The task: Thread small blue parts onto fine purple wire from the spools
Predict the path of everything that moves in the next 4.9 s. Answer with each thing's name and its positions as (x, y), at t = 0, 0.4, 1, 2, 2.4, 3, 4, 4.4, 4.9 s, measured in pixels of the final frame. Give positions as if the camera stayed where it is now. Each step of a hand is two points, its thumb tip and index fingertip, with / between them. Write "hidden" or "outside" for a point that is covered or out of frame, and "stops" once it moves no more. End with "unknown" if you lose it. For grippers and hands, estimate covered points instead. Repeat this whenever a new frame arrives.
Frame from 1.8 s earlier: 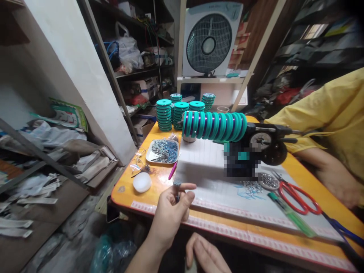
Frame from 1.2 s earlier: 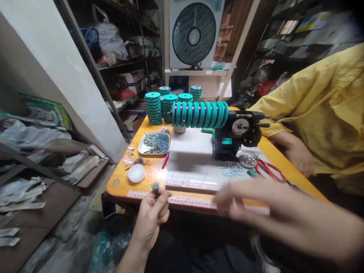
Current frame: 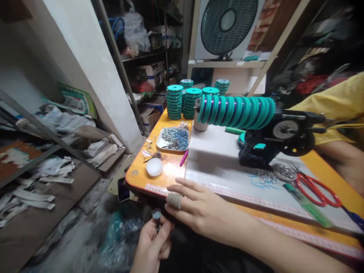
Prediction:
bundle of small blue parts on pins: (156, 216) (160, 210) (160, 236) (183, 202) (172, 200) (170, 225) (171, 210) (161, 193) (177, 202)
left hand: (169, 221)/(168, 228) (163, 213)/(170, 218) (161, 230)/(167, 234) (189, 202)/(188, 198) (180, 201)/(181, 205) (175, 217)/(179, 218) (174, 209)/(179, 219) (168, 194)/(170, 199) (182, 203)/(181, 197)
right hand: (175, 213)/(170, 209) (181, 214)/(173, 213) (192, 201)/(188, 203) (195, 203)/(191, 205) (200, 208)/(195, 205) (200, 216)/(195, 214) (195, 217)/(193, 221) (200, 205)/(201, 211) (185, 201)/(181, 202)

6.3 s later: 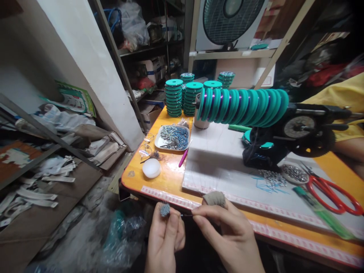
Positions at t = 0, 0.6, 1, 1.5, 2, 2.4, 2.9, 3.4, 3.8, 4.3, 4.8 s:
bundle of small blue parts on pins: (165, 210) (170, 210) (174, 211) (144, 196) (164, 128) (165, 142) (167, 170) (169, 197) (168, 198) (165, 209) (162, 208)
left hand: (173, 211)/(179, 221) (180, 213)/(183, 219) (185, 213)/(184, 216) (154, 190)/(155, 202) (163, 131)/(166, 134) (171, 142)/(170, 140) (186, 176)/(179, 180) (190, 203)/(186, 209) (187, 205)/(185, 208) (188, 207)/(183, 211) (179, 210)/(178, 218)
right hand: (196, 213)/(193, 215) (192, 216)/(189, 216) (191, 217)/(187, 217) (200, 214)/(199, 223) (194, 203)/(192, 207) (196, 202)/(193, 206) (197, 204)/(195, 206) (194, 212)/(193, 212) (194, 213)/(192, 214) (191, 210)/(187, 208) (186, 211)/(182, 214)

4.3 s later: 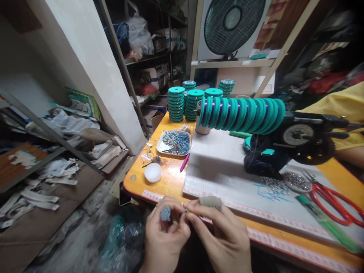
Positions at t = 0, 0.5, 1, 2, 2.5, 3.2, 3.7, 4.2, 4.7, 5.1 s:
bundle of small blue parts on pins: (166, 214) (163, 212) (146, 213) hidden hidden (163, 206) (177, 213) (175, 217) (173, 219) (167, 213)
left hand: (189, 212)/(183, 216) (179, 215)/(178, 223) (167, 220)/(167, 216) unknown
right hand: (192, 215)/(187, 212) (186, 216)/(182, 219) (201, 201)/(197, 208) (185, 190)/(182, 193) (184, 206)/(165, 188) (188, 215)/(185, 219) (184, 213)/(180, 213) (187, 217)/(182, 217) (189, 221)/(184, 224) (194, 221)/(188, 220)

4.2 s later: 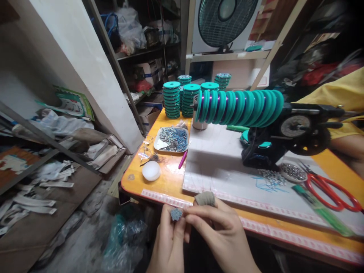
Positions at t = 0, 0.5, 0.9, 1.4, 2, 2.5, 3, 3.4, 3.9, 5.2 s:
bundle of small blue parts on pins: (176, 215) (173, 217) (167, 212) (167, 214) (167, 215) (168, 217) (173, 218) (159, 208) (176, 220) (170, 225)
left hand: (182, 217)/(179, 210) (183, 216)/(182, 218) (176, 214)/(180, 224) (175, 216)/(178, 225) (175, 217)/(174, 230) (176, 219)/(177, 231) (180, 221)/(179, 218) (165, 209)/(169, 216) (186, 223)/(185, 231) (176, 222)/(176, 236)
right hand: (188, 215)/(182, 216) (190, 218)/(185, 222) (195, 218)/(189, 217) (197, 222)/(189, 221) (197, 223)/(189, 221) (197, 226)/(189, 223) (193, 228)/(187, 230) (203, 221)/(202, 230) (193, 220)/(187, 221) (194, 229)/(186, 225)

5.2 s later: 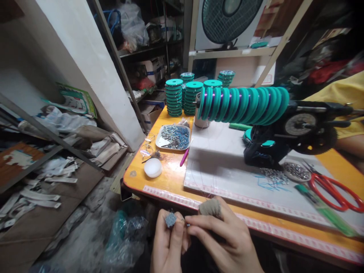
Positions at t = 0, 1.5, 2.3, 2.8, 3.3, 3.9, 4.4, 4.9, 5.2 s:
bundle of small blue parts on pins: (171, 220) (169, 224) (177, 225) (126, 197) hidden hidden (165, 198) (166, 202) (163, 204)
left hand: (177, 218)/(177, 231) (174, 221)/(176, 239) (181, 223)/(184, 238) (137, 187)/(141, 193) (191, 139)/(189, 138) (185, 140)/(184, 139) (183, 201)/(186, 203) (191, 206)/(189, 204) (189, 206)/(188, 206)
right hand: (195, 224)/(187, 221) (195, 222)/(187, 228) (192, 224)/(183, 225) (204, 224)/(201, 232) (199, 207)/(195, 210) (194, 211)/(195, 214) (192, 221)/(194, 229) (198, 230)/(203, 236) (192, 219)/(195, 229)

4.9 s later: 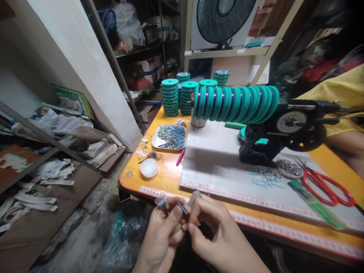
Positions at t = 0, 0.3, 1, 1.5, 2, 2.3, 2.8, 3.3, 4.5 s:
bundle of small blue parts on pins: (161, 202) (157, 204) (155, 207) (165, 194) (181, 207) (185, 221) (167, 225) (151, 216) hidden
small blue tube: (183, 209) (181, 208) (180, 213) (170, 182) hidden hidden hidden hidden hidden
left hand: (185, 204)/(184, 203) (183, 204)/(183, 205) (177, 206)/(176, 208) (168, 192)/(174, 178) (206, 214)/(206, 219) (192, 214)/(201, 218) (184, 214)/(187, 219) (176, 220)/(177, 227) unknown
right hand: (192, 228)/(197, 234) (187, 217)/(190, 227) (187, 223)/(187, 205) (199, 207)/(195, 208) (203, 212)/(200, 214) (212, 213)/(209, 220) (195, 220)/(188, 196) (190, 226)/(179, 230) (183, 207)/(183, 214)

